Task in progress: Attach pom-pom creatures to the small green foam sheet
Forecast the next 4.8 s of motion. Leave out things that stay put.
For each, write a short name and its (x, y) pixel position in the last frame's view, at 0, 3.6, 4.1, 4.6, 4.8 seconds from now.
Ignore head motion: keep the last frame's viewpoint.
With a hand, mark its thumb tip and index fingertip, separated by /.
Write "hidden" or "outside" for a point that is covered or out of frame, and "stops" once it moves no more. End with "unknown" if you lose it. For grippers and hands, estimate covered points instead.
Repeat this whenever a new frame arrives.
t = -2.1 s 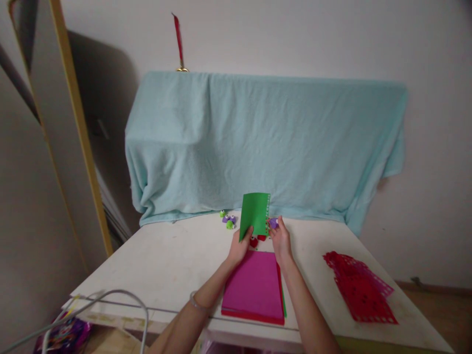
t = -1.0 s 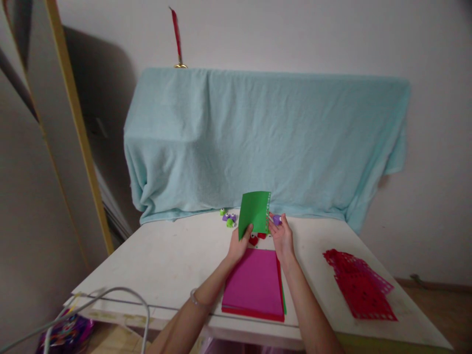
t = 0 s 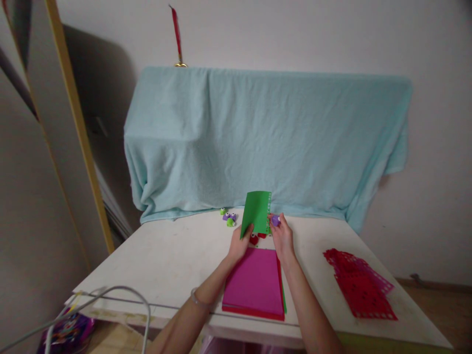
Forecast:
green sheet with punched edge: (257, 212) hidden hidden (237, 209) (239, 209)
small purple craft punch: (276, 220) (260, 219) stops
right hand: (281, 215)/(274, 215) (261, 224)/(262, 217) stops

